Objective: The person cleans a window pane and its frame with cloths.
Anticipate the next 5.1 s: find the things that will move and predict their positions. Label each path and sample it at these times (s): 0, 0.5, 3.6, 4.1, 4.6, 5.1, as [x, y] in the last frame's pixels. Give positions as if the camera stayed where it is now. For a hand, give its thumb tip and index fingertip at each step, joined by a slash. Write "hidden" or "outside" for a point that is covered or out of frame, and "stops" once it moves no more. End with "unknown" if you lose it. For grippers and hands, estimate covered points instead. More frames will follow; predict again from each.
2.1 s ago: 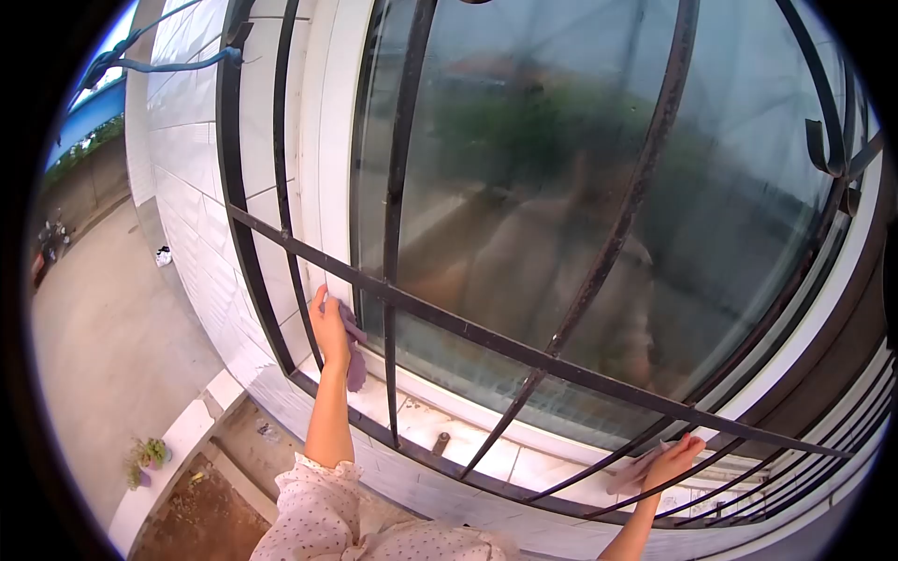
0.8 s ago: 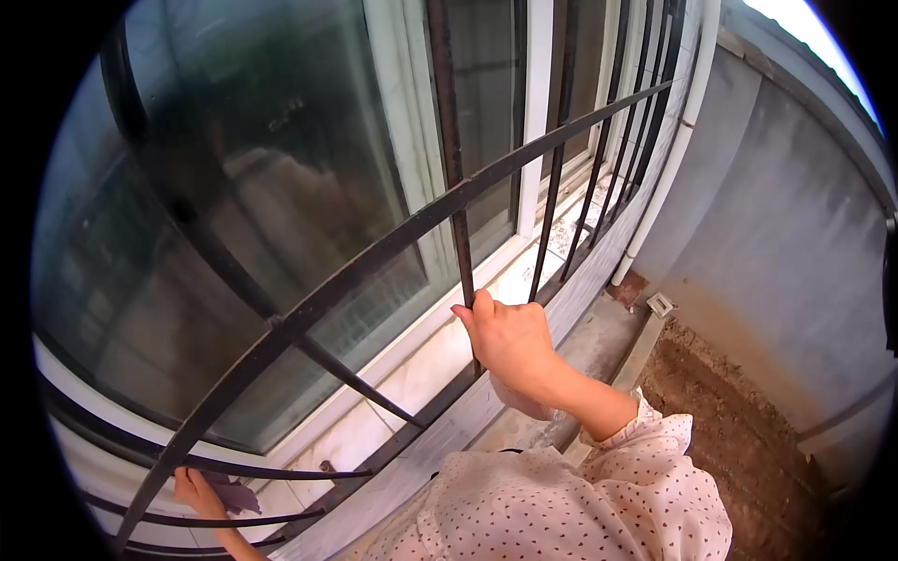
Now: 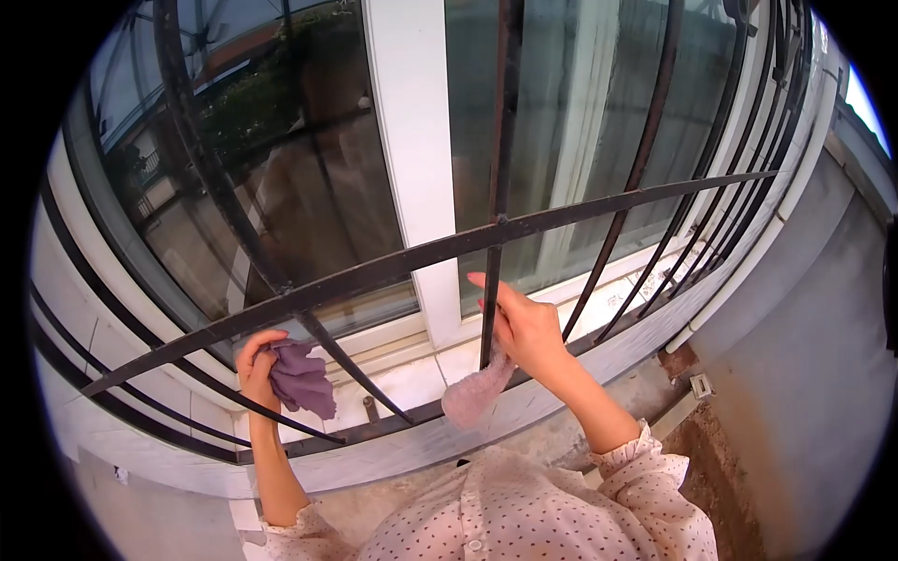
purple cloth: [300, 379] [295, 406] hidden hidden hidden [292, 413]
pale pink cloth: [476, 393] [469, 320] hidden hidden [644, 78] [617, 240]
white-framed sliding window sash: [575, 126] [592, 127] [662, 24] stops
left hand: [272, 358]/[283, 338] [250, 381]/[256, 403] unknown
right hand: [481, 310]/[473, 290] [448, 276]/[425, 261] unknown

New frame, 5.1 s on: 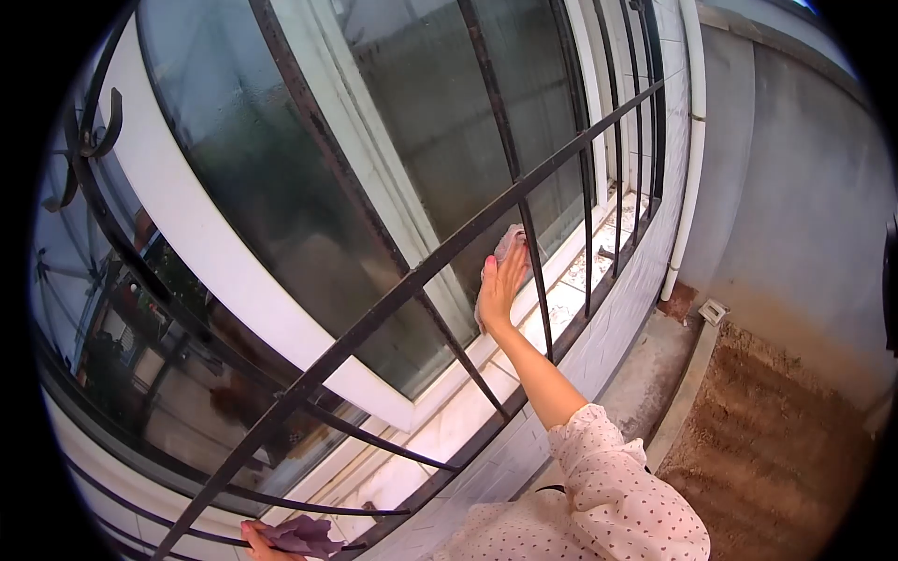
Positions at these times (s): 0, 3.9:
pale pink cloth: [507, 266] [590, 202]
right hand: [489, 258]/[516, 238] [577, 187]/[588, 192]

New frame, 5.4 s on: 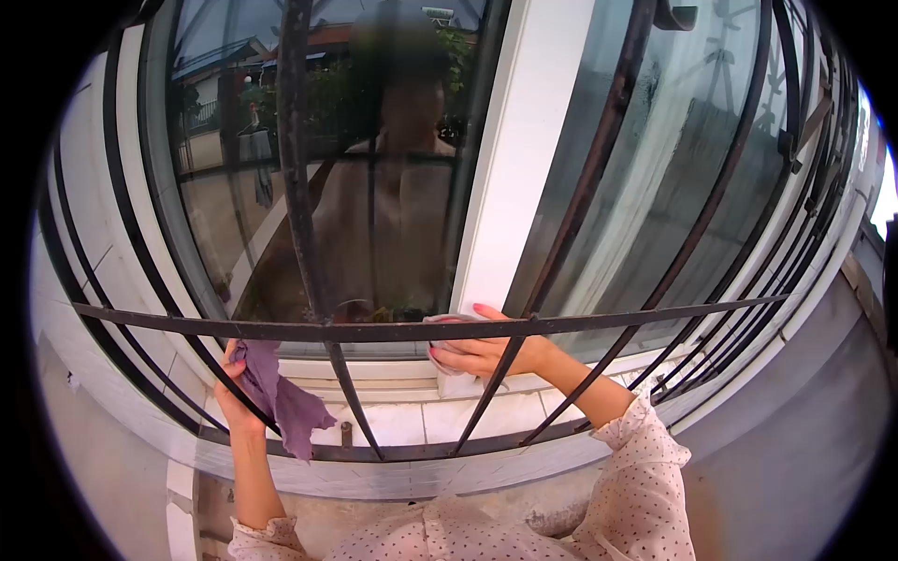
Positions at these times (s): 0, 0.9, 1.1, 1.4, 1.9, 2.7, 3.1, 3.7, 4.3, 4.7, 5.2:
purple cloth: [283, 398] [267, 292] [271, 264] [335, 268] [237, 158] [338, 222] [155, 97] [162, 45] [245, 45] [326, 304] [190, 298]
pale pink cloth: [455, 358] [558, 348] [569, 342] [582, 358] [620, 377] [590, 377] stops
white-framed sliding window sash: [652, 168] [728, 166] [718, 130] stops
left hand: [234, 357]/[244, 329] [231, 285]/[235, 277] [281, 274]/[263, 262] [361, 270]/[369, 254] [290, 182]/[271, 140] [392, 225]/[405, 187] [184, 33]/[161, 20] outside [295, 24]/outside [335, 297]/[342, 273] [212, 281]/[180, 264]
right hand: [466, 362]/[445, 357] [543, 353]/[540, 330] [557, 342]/[557, 319] [585, 354]/[589, 329] [651, 372]/[647, 353] [630, 362]/[640, 344] stops

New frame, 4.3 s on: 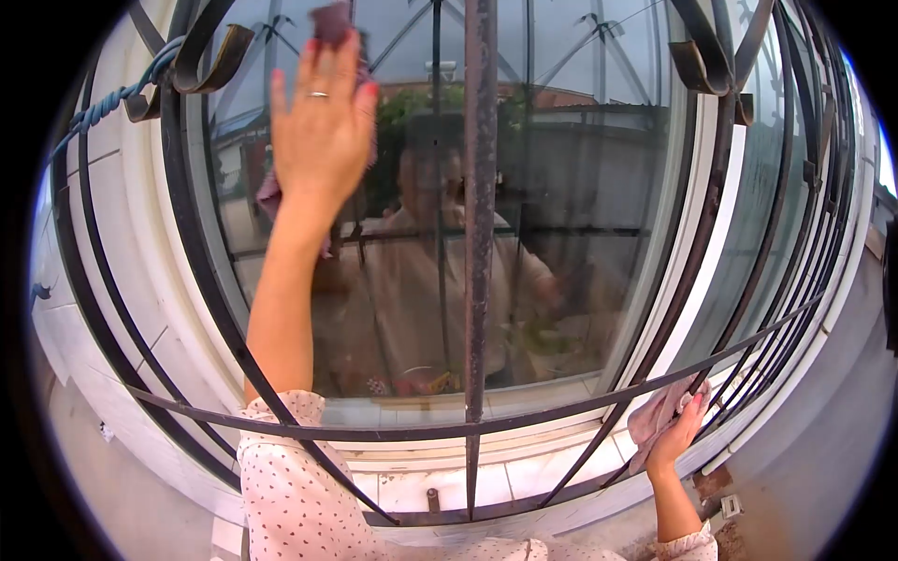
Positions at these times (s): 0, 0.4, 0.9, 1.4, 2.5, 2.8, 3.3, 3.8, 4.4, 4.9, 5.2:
purple cloth: [320, 126] [420, 383] [266, 382] [425, 417] [368, 185] [525, 328] [501, 303] [513, 348] [515, 122] [618, 354] [553, 286]
pale pink cloth: [659, 418] [670, 408] [672, 411] [674, 407] [658, 419] [651, 418] [665, 476] [550, 479] stops
left hand: [375, 106]/[358, 60] [428, 375]/[436, 353] [290, 365]/[251, 348] [438, 410]/[455, 400] [421, 196]/[409, 145] [531, 330]/[556, 305] [512, 320]/[536, 295] [523, 370]/[544, 349] [375, 339]/[378, 319] [307, 460]/[363, 484] [307, 466]/[351, 486]
right hand: [696, 400]/[699, 379] [698, 397]/[701, 379] [700, 396]/[704, 379] [699, 393]/[705, 376] [694, 400]/[694, 378] [695, 398]/[689, 378] [650, 474]/[666, 452] [560, 424]/[556, 408] [483, 133]/[519, 86] [577, 358]/[603, 340] [510, 315]/[525, 284]

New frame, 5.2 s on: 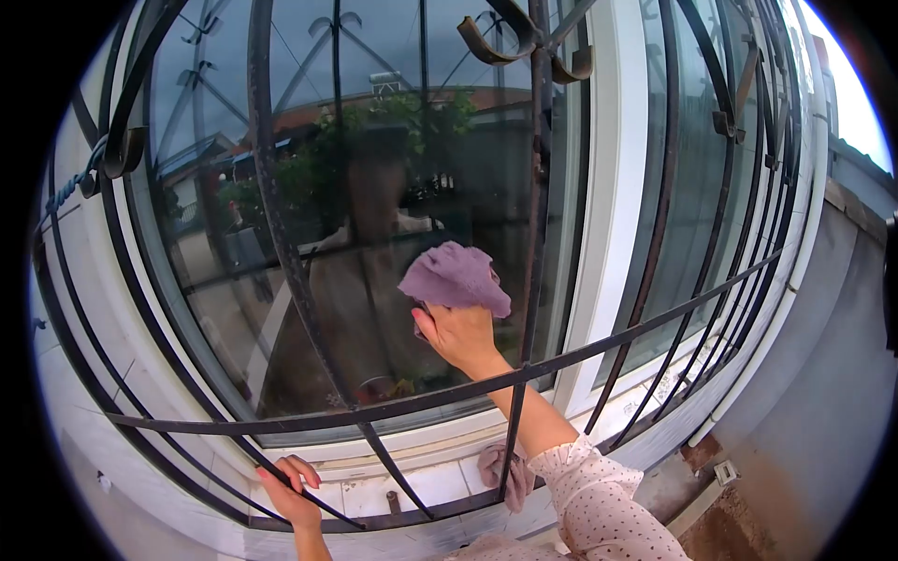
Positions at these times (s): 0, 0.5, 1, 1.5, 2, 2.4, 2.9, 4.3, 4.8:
purple cloth: [453, 282] [548, 234] [546, 349] [457, 370] [277, 431] [346, 429] [490, 350] outside [286, 187]
right hand: [416, 315]/[426, 284] [494, 244]/[515, 215] [504, 371]/[510, 361] [437, 395]/[433, 386] [308, 439]/[287, 430] [380, 429]/[369, 420] [465, 370]/[471, 344] outside [279, 206]/[255, 204]

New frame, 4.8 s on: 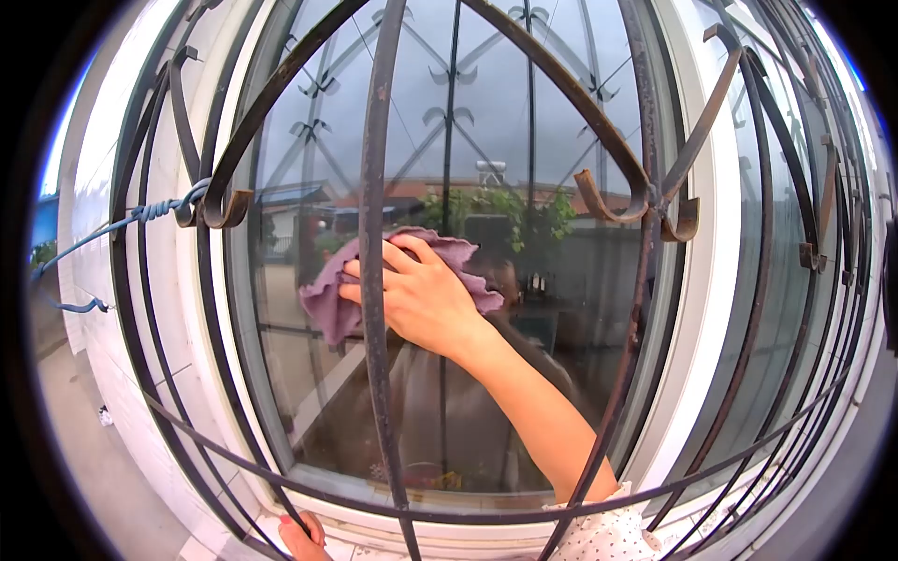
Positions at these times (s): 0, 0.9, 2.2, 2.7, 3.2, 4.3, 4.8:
purple cloth: [386, 280] [486, 241] hidden hidden [620, 155] [213, 189] [243, 143]
right hand: [376, 296]/[353, 288] [465, 205]/[487, 188] unknown

